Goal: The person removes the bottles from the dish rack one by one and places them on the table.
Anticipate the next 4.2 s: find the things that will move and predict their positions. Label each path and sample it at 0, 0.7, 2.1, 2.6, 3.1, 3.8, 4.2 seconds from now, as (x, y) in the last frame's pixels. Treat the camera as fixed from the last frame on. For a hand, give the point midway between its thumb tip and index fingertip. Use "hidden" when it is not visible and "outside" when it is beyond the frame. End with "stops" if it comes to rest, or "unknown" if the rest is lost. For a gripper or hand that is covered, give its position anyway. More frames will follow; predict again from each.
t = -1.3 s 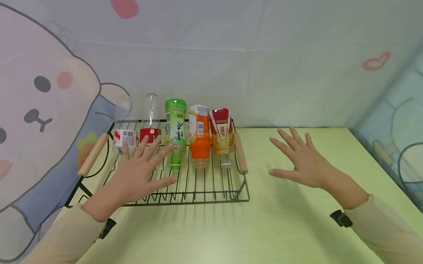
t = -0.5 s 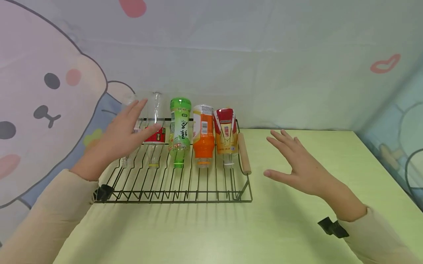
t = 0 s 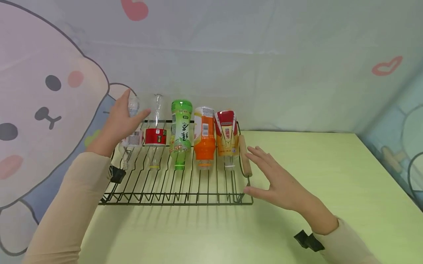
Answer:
clear bottle with white and red label: (132, 136) (132, 136) (133, 134) (131, 132) (129, 126) (154, 119) (171, 124)
left hand: (142, 100) (133, 112) (136, 124) (135, 121) (132, 112) (161, 106) (179, 113)
right hand: (242, 167) (236, 176) (236, 178) unknown

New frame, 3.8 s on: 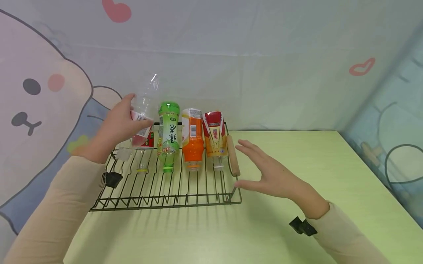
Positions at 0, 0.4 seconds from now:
clear bottle with white and red label: (140, 121) (157, 126)
left hand: (147, 108) (166, 115)

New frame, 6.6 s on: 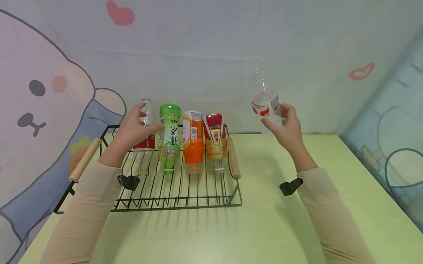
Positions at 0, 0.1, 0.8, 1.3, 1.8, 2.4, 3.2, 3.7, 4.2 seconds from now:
clear bottle with white and red label: hidden (270, 105) (272, 111) (274, 113) (274, 117) (271, 123) (270, 126) (267, 128) (267, 128)

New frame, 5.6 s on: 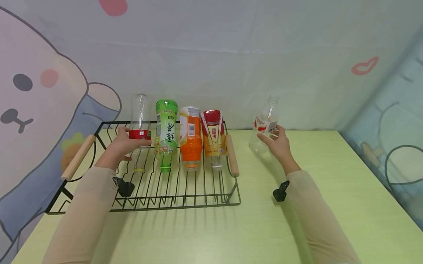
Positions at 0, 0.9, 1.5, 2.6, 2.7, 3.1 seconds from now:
clear cola bottle with red label and yellow neck ring: (140, 135) (138, 131) (138, 126) (157, 123) (159, 123) (166, 126)
left hand: (142, 134) (141, 133) (141, 128) (160, 123) (162, 123) (169, 126)
right hand: (263, 129) (271, 127) (278, 119) (269, 112) (266, 112) (256, 115)

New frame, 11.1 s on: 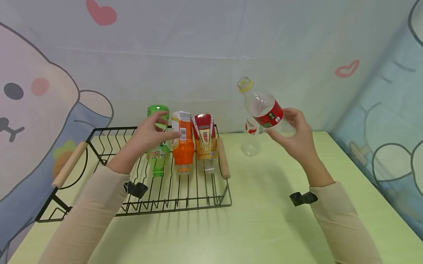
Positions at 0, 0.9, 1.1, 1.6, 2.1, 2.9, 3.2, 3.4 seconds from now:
clear cola bottle with red label and yellow neck ring: hidden (280, 110) (282, 110) (288, 112) (288, 117) (286, 123) (287, 126) (287, 127)

